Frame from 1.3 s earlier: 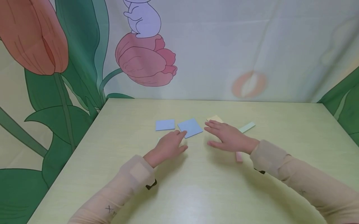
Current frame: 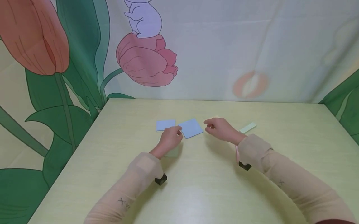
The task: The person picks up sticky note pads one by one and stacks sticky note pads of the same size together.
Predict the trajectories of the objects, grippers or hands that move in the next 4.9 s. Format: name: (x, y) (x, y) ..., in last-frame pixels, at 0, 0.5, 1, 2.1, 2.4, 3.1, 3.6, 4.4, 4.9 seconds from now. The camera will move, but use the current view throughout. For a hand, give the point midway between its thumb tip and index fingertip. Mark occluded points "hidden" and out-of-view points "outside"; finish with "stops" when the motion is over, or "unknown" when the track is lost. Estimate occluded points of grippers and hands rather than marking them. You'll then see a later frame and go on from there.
blue square sticky note pad: (191, 128) (191, 128) (191, 128) (193, 130) (194, 131) (197, 134) (199, 137) (200, 141) (201, 143)
left hand: (178, 130) (178, 130) (178, 129) (179, 131) (181, 132) (182, 133) (183, 136) (185, 139) (185, 140)
right hand: (198, 124) (195, 122) (195, 121) (195, 124) (196, 126) (201, 130) (202, 133) (202, 135) (203, 136)

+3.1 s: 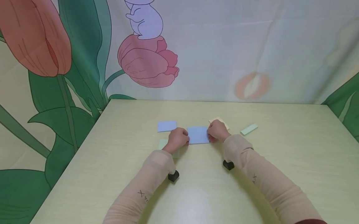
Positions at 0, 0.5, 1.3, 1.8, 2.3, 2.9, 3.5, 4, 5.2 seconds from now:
blue square sticky note pad: (198, 135) (199, 138) (201, 142) stops
left hand: (183, 134) (184, 137) (186, 140) (186, 141) (180, 137) (160, 140) (157, 144) (158, 144) (183, 141)
right hand: (202, 131) (203, 134) (203, 136) (204, 137) (198, 135) (180, 139) (175, 141) (175, 141) (203, 137)

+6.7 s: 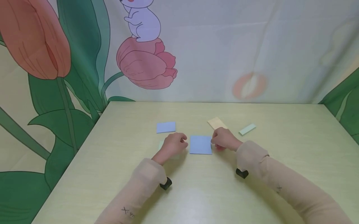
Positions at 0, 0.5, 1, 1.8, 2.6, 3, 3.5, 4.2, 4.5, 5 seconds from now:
left hand: (182, 138) (171, 140) (165, 142) (164, 143) (172, 145) (185, 147) (186, 150) (189, 154) (188, 147) (188, 141)
right hand: (205, 139) (203, 144) (193, 142) (189, 141) (201, 141) (206, 138) (206, 139) (205, 139) (207, 138) (213, 148)

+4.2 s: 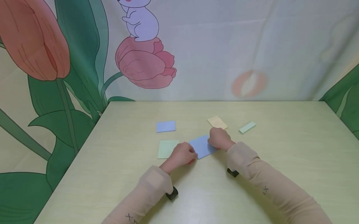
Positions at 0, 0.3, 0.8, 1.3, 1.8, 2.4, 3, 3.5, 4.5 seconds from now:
left hand: (189, 153) (188, 146) (188, 141) (186, 143) (189, 145) (187, 139) (188, 141) (186, 144) (178, 136)
right hand: (204, 138) (207, 137) (213, 147) (211, 145) (210, 144) (206, 137) (206, 137) (205, 139) (203, 136)

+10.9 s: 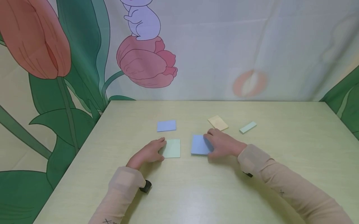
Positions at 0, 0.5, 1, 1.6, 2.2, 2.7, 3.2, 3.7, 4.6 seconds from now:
blue square sticky note pad: (203, 144) (195, 145) (188, 145) (183, 147) (177, 148) (173, 148) (171, 149) stops
left hand: (163, 145) (163, 145) (160, 138) (158, 138) (156, 144) (158, 141) stops
right hand: (200, 142) (194, 143) (188, 143) (183, 144) (178, 146) (175, 146) (173, 147) (172, 147) (179, 137)

